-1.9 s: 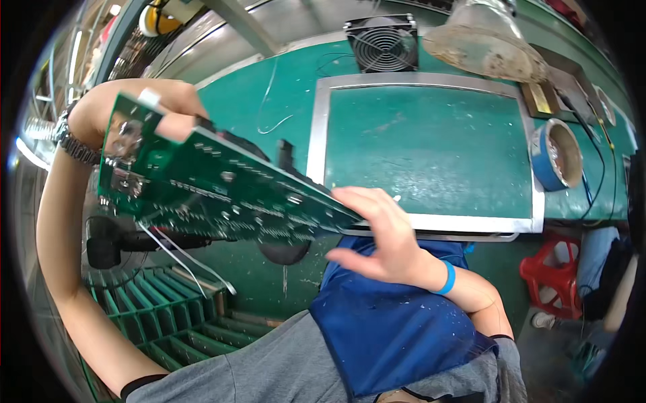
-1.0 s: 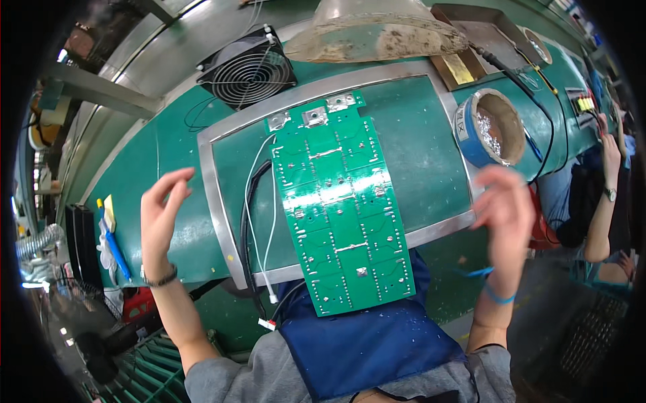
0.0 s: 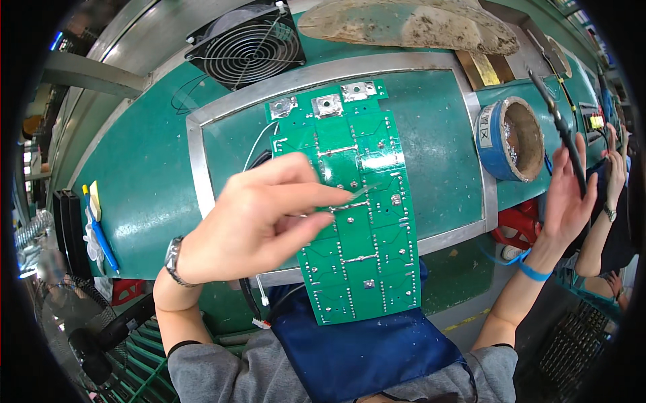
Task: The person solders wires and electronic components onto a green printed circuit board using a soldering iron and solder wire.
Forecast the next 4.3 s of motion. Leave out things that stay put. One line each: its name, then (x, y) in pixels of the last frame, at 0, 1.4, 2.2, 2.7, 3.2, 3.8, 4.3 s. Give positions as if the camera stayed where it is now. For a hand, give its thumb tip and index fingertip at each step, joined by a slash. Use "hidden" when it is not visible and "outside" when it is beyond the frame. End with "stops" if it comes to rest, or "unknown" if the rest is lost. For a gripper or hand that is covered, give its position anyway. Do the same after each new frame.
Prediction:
soldering iron: (565, 136) (403, 161) (394, 164) (393, 182) (405, 197) (406, 209) (396, 231)
solder wire: (348, 196) (272, 172) (282, 167) (291, 181) (294, 185) (299, 193) (307, 194)
left hand: (313, 213)/(334, 195) (244, 180)/(241, 168) (250, 180)/(248, 166) (254, 191)/(252, 182) (252, 193)/(255, 183) (262, 204)/(266, 193) (273, 216)/(277, 203)
right hand: (590, 173)/(574, 138) (405, 161)/(396, 143) (388, 167)/(381, 148) (398, 187)/(393, 169) (414, 202)/(410, 185) (411, 218)/(406, 197) (406, 246)/(401, 225)

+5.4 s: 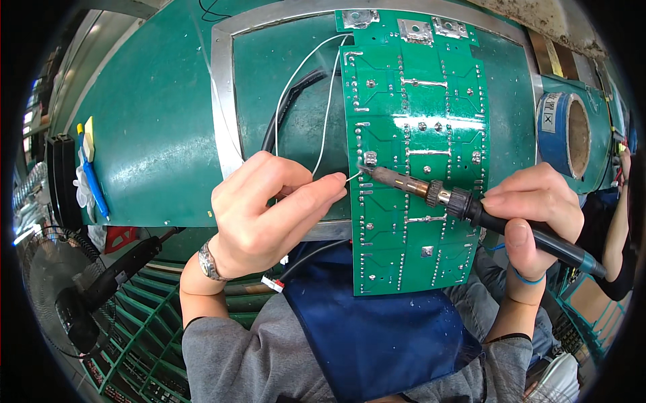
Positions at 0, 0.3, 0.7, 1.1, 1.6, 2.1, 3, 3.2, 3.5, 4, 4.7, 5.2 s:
soldering iron: (471, 209) (467, 217) (468, 239) (479, 246) (473, 244) (476, 257) (459, 272) (467, 285) (450, 294) (448, 301) (441, 313) (503, 219)
solder wire: (346, 180) (348, 180) (346, 206) (343, 197) (345, 193) (232, 225) (353, 233) (346, 251) (355, 252) (356, 265) (355, 281) (331, 106)
left hand: (324, 195)/(337, 179) (326, 197)/(340, 180) (324, 216)/(336, 203) (322, 211)/(337, 198) (314, 212)/(331, 198) (322, 259)/(328, 247) (333, 241)/(342, 233) (326, 254)/(334, 248) (326, 260)/(344, 254) (325, 274)/(346, 266) (319, 294)/(341, 284) (299, 120)/(313, 103)
right hand: (498, 226)/(491, 202) (490, 236)/(488, 214) (494, 254)/(488, 230) (501, 260)/(496, 237) (496, 260)/(491, 239) (500, 273)/(493, 247) (480, 288)/(476, 266) (489, 301)/(484, 274) (470, 315)/(467, 289) (468, 321)/(464, 296) (459, 331)/(456, 315) (524, 267)/(517, 215)

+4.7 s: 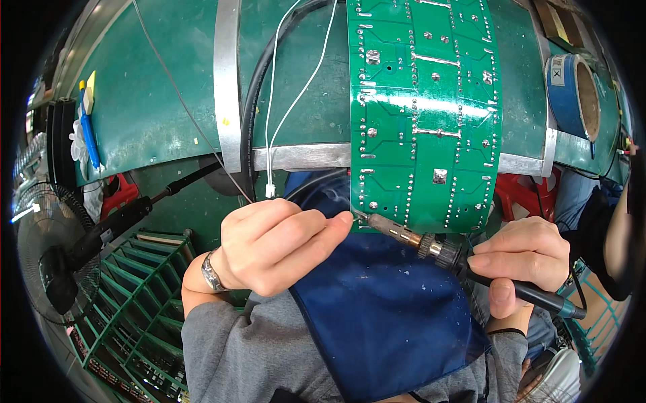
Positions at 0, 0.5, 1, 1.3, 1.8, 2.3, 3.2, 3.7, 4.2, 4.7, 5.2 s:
soldering iron: (462, 257) (526, 134) (472, 38) (461, 43) (463, 56) (456, 81) (487, 137) (465, 156) (440, 182) (445, 211) (446, 232)
solder wire: (353, 220) (334, 8) outside outside outside (349, 13) (349, 34) (354, 42) (244, 34) (243, 38) (243, 44)
left hand: (309, 236)/(336, 218) (301, 22)/(316, 3) (310, 1)/outside (311, 8)/outside (308, 10)/outside (318, 29)/(332, 9) (317, 45)/(334, 27) (323, 62)/(343, 40) (325, 81)/(353, 58) (326, 103)/(350, 82) (334, 126)/(346, 107)
right hand: (486, 281)/(480, 260) (561, 184)/(540, 137) (501, 60)/(495, 39) (477, 77)/(481, 41) (478, 91)/(484, 55) (466, 113)/(476, 78) (495, 172)/(505, 135) (461, 201)/(481, 159) (429, 228)/(453, 189) (437, 254)/(459, 218) (445, 271)/(462, 241)

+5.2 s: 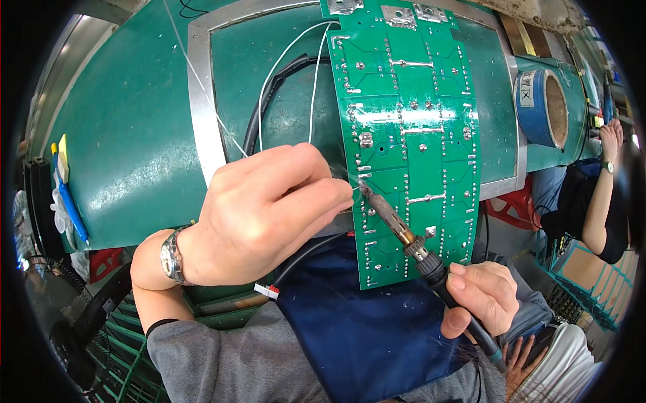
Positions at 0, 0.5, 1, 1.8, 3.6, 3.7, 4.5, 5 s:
soldering iron: (438, 279) (450, 288) (432, 294) (430, 307) (430, 332) (431, 336) (468, 293) (453, 265)
solder wire: (227, 131) (289, 179) (345, 221) (350, 230) (351, 264) (353, 283) (351, 208) (352, 191)
left hand: (330, 206)/(342, 192) (319, 246)/(324, 234) (323, 231)/(334, 221) (323, 240)/(341, 234) (328, 272)/(345, 270) (317, 295)/(342, 283) (327, 220)/(339, 210) (330, 204)/(344, 190)
right hand: (442, 308)/(452, 284) (454, 320)/(465, 294) (435, 320)/(443, 299) (435, 333)/(443, 311) (430, 357)/(434, 335) (438, 365)/(441, 340) (481, 330)/(480, 298) (459, 288)/(467, 267)

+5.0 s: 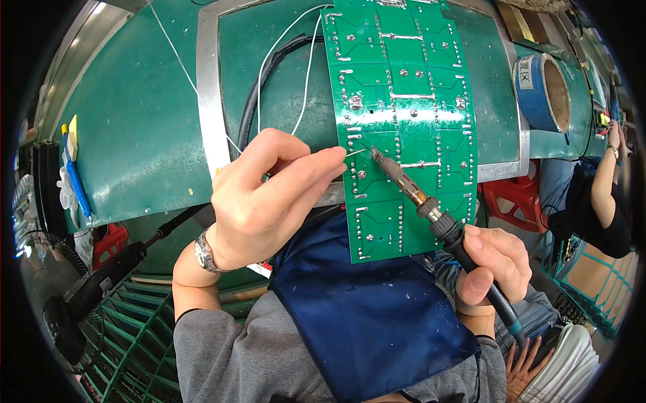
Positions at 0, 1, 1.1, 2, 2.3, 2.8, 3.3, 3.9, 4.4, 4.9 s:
soldering iron: (453, 239) (565, 143) (573, 143) (496, 64) (482, 55) (507, 86) (520, 108) (515, 121) (505, 142) (520, 171)
solder wire: (346, 155) (184, 17) (177, 12) (255, 3) (265, 6) (265, 4) (270, 12) (282, 20) (301, 30) (297, 34)
left hand: (324, 170)/(337, 151) outside outside (376, 20)/(384, 8) (382, 24)/(392, 14) (388, 31)/(393, 23) (396, 45)/(403, 34) (405, 61)/(413, 51) (421, 82)/(429, 70) (419, 89)/(433, 80)
right hand: (460, 265)/(468, 240) (581, 159)/(578, 148) (587, 166)/(584, 154) (520, 83)/(517, 55) (511, 78)/(505, 55) (529, 107)/(529, 83) (538, 132)/(541, 108) (532, 149)/(535, 121) (516, 174)/(526, 142) (537, 197)/(541, 173)

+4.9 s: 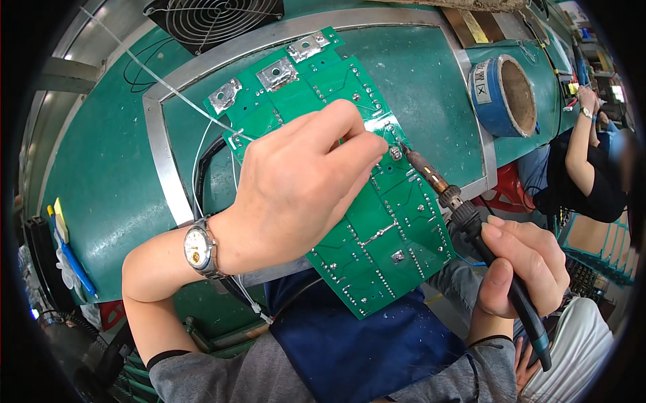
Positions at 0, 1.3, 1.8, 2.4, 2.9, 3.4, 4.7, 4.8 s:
soldering iron: (471, 229) (486, 266) (472, 263) (484, 277) (478, 279) (479, 290) (477, 299) (481, 303)
solder wire: (232, 130) (250, 157) (266, 154) (260, 178) (274, 180) (281, 196) (297, 212) (284, 208)
left hand: (364, 156)/(375, 145) (363, 199)/(396, 186) (367, 203)/(408, 186) (390, 224)/(409, 216) (388, 214)/(416, 205) (386, 230)/(419, 221) (383, 244)/(423, 234) (382, 245)/(417, 236)
right hand: (490, 252)/(495, 227) (490, 292)/(498, 271) (480, 286)/(486, 266) (493, 301)/(497, 283) (482, 306)/(488, 289) (483, 317)/(487, 298) (478, 328)/(484, 308) (481, 332)/(487, 311)

